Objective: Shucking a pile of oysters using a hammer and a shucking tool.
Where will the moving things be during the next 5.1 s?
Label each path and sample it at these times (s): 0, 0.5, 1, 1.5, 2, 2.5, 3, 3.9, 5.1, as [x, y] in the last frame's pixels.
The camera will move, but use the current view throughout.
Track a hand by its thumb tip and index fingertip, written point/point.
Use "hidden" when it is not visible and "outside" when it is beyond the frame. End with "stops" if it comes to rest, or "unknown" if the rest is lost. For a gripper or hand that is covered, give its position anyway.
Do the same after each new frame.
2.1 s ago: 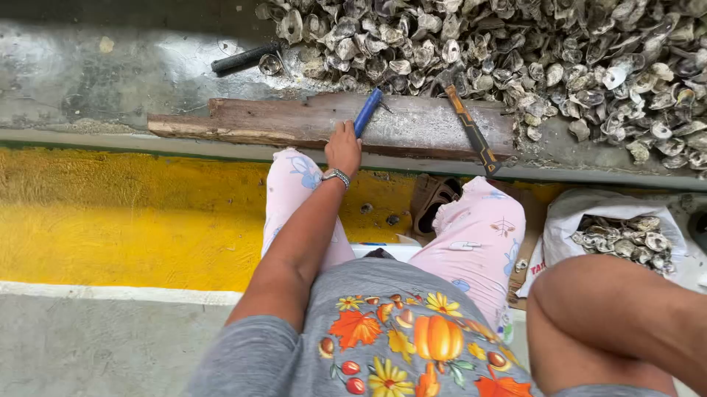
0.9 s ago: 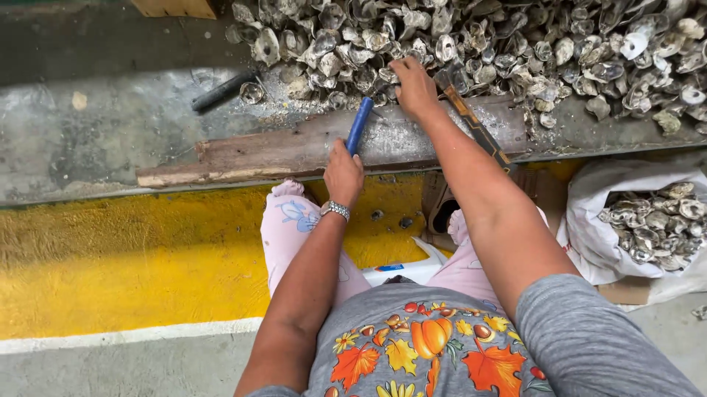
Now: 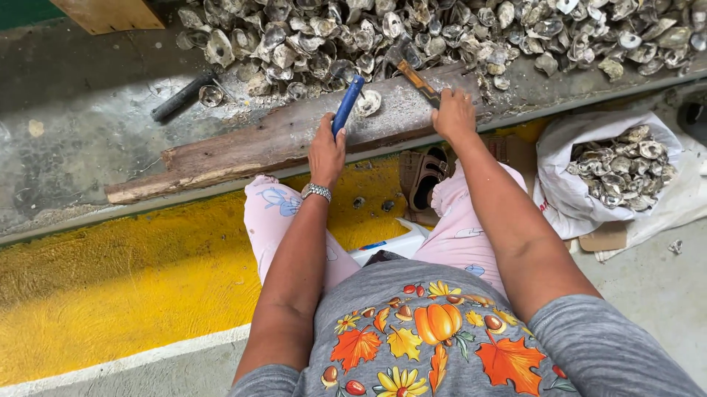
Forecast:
blue-handled punch tool: [346, 106] [349, 102] [350, 105] [352, 104] [354, 112] [369, 109] [351, 103] [335, 106] [315, 105]
claw hammer with orange and black handle: [425, 88] [416, 101] [395, 113] [408, 99] [441, 78] stops
round white oyster shell: [368, 103] [368, 103] [368, 103] [368, 103] [368, 103] [391, 103] [397, 104] hidden hidden
left hand: [342, 129]/[331, 114] [344, 126]/[333, 112] [345, 131]/[335, 112] [348, 131]/[338, 113] [351, 135]/[342, 115] [361, 135]/[353, 112] [352, 130]/[339, 110] [337, 130]/[324, 115] [326, 124]/[317, 119]
right hand: [433, 113]/[446, 93] [413, 118]/[410, 114] [398, 130]/[402, 138] [412, 117]/[415, 110] [433, 102]/[449, 86] [403, 98]/[407, 81] [399, 104]/[402, 93] [530, 150]/[524, 150] [391, 15]/outside

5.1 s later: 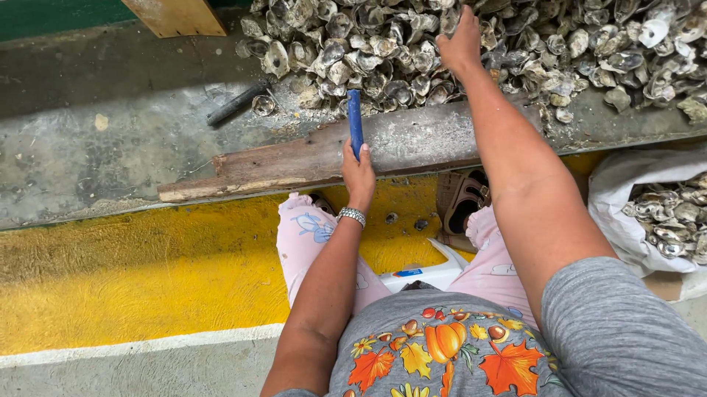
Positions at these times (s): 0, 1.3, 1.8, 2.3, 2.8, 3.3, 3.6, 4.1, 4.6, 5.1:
blue-handled punch tool: [356, 124] [368, 127] [346, 135] [346, 135] [351, 128] [398, 142] [398, 142] [398, 143] [380, 143] [388, 145]
claw hammer with orange and black handle: [495, 114] [495, 114] [495, 114] [487, 102] [522, 145] [509, 199] [507, 200] [500, 196] [470, 203] [450, 199]
rough clustered oyster shell: [450, 22] [430, 96] [417, 126] [397, 141] [404, 138] stops
left hand: [364, 144]/[355, 136] [366, 157]/[352, 136] [392, 136]/[395, 133] [379, 140]/[375, 132] [350, 152]/[332, 138] [384, 165]/[378, 148] [387, 162]/[382, 147] [385, 164]/[380, 149] [372, 165]/[364, 151] [379, 167]/[374, 154]
right hand: [441, 36]/[468, 3] [442, 109]/[447, 117] [444, 131]/[448, 128] [473, 128]/[494, 114] [496, 148]/[498, 144] [481, 188]/[481, 187] [480, 184]/[479, 183] [475, 184]/[475, 177] [456, 186]/[447, 179] [444, 186]/[435, 180]

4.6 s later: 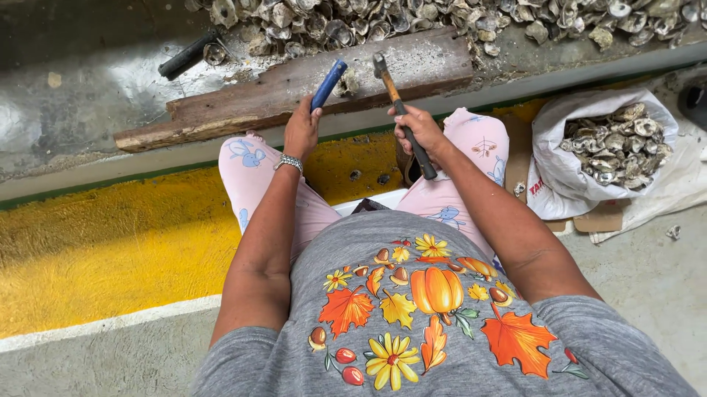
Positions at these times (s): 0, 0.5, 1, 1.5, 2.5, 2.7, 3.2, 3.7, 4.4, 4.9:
blue-handled punch tool: [326, 87] [333, 89] [335, 89] [327, 89] [331, 87] [332, 87] [324, 88] [287, 72] [282, 91] [282, 91]
claw hammer with orange and black handle: [402, 115] [384, 115] [375, 107] [358, 118] [367, 107] [364, 121] [363, 112] [375, 100] [364, 95] [362, 101]
left hand: [319, 107]/[311, 95] [326, 109]/[321, 98] [327, 109]/[320, 99] [322, 110]/[317, 100] [326, 108]/[320, 101] [326, 105]/[320, 99] [319, 107]/[317, 102] [285, 97]/[274, 83] [347, 96]/[352, 99] [350, 95]/[351, 106]
right hand: [398, 117]/[390, 113] [388, 120]/[379, 116] [385, 109]/[371, 111] [373, 113]/[361, 116] [383, 106]/[369, 112] [376, 113]/[366, 122] [372, 106]/[361, 114] [381, 100]/[375, 102] [365, 105]/[371, 105] [366, 108]/[372, 108]

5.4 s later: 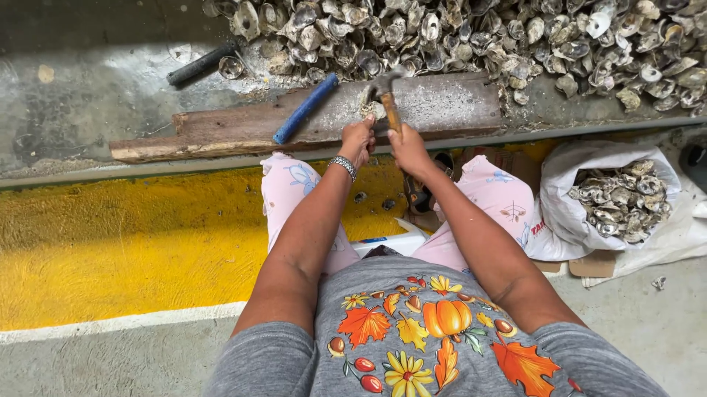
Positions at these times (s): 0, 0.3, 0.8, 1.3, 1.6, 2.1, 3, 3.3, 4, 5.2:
claw hammer with orange and black handle: [398, 132] [393, 131] [393, 132] [399, 130] [408, 127] [416, 133] [402, 144] [403, 141] [404, 144] [388, 139]
rough clustered oyster shell: [371, 107] [371, 107] [367, 104] [368, 100] [373, 98] [369, 110] [352, 109] [351, 109] [350, 107] [341, 107]
left hand: [372, 114]/[372, 126] [372, 117]/[371, 128] [372, 113]/[370, 125] [368, 117]/[363, 124] [353, 118]/[351, 108] [364, 116]/[354, 115] [347, 113]/[337, 111] [345, 115]/[336, 112] [339, 117]/[335, 113] [333, 111]/[325, 111]
right hand: [390, 130]/[395, 137] [388, 131]/[391, 134] [385, 136]/[391, 139] [392, 130]/[391, 140] [400, 121]/[400, 128] [406, 132]/[412, 127] [394, 150]/[402, 135] [395, 147]/[402, 134] [397, 147]/[405, 125] [384, 141]/[392, 127]

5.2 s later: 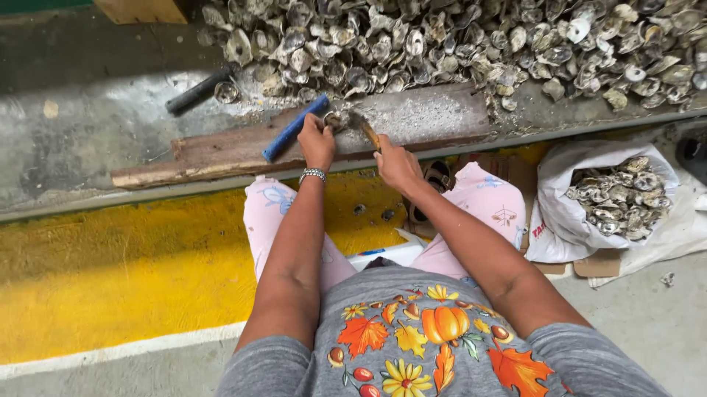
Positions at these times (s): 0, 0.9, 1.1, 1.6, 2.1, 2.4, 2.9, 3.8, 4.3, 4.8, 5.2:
blue-handled punch tool: [295, 127] [295, 127] [295, 127] [295, 127] [295, 127] [295, 127] [313, 105] [359, 159] [360, 158] [360, 156] [362, 151]
claw hammer with orange and black handle: [381, 150] [441, 151] [437, 151] [379, 123] [377, 126] [415, 139] [436, 161] [433, 168] [428, 164] [407, 153] [437, 119]
rough clustered oyster shell: [335, 120] [352, 113] [339, 90] [302, 96] [316, 95] [354, 122] [367, 115] stops
left hand: [327, 124]/[320, 124] [342, 112]/[339, 108] [333, 90]/[331, 87] [298, 101]/[293, 95] [315, 102]/[310, 95] [347, 121]/[346, 110] [290, 126]/[280, 111] [343, 157]/[336, 149] [345, 161]/[338, 151] stops
right hand: [378, 151]/[385, 138] [427, 152]/[428, 143] [420, 149]/[421, 141] [367, 123]/[366, 128] [366, 122]/[369, 130] [399, 129]/[400, 134] [423, 160]/[424, 144] [423, 163]/[424, 143] [418, 158]/[426, 138] [401, 149]/[404, 125] [424, 114]/[432, 105]

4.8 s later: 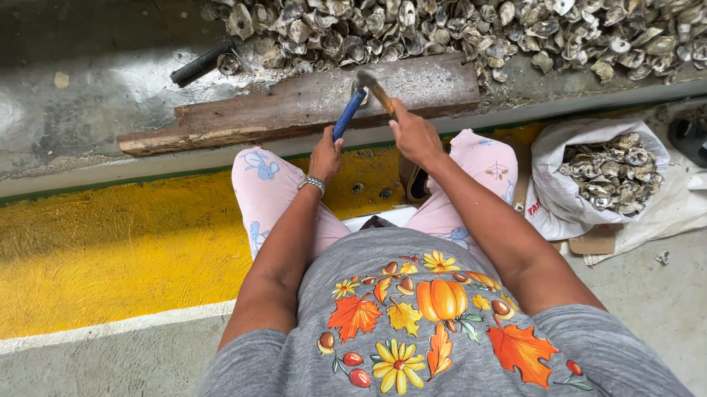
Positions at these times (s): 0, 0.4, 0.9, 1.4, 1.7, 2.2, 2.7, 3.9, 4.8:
blue-handled punch tool: [348, 115] [350, 101] [371, 95] [344, 115] [332, 125] [324, 119] [328, 91] [328, 38] [318, 59]
claw hammer with orange and black handle: [398, 118] [429, 90] [436, 93] [436, 93] [436, 93] [436, 93] [436, 93] hidden hidden
rough clustered oyster shell: [361, 95] [361, 95] [384, 105] [389, 110] [505, 107] hidden hidden hidden hidden
left hand: [340, 138]/[333, 128] [338, 134]/[334, 131] [348, 135]/[340, 127] [334, 133]/[327, 126] [328, 135]/[320, 129] [325, 137]/[321, 135] [330, 131]/[323, 131] [336, 125]/[331, 126] [337, 127]/[329, 127]
right hand: [394, 121]/[396, 96] [417, 89]/[425, 81] [387, 100]/[379, 92] [394, 109]/[395, 99] [513, 107]/[514, 97] [519, 172]/[518, 171] [466, 57]/[460, 56] [395, 44]/[393, 35] [402, 43]/[402, 35]

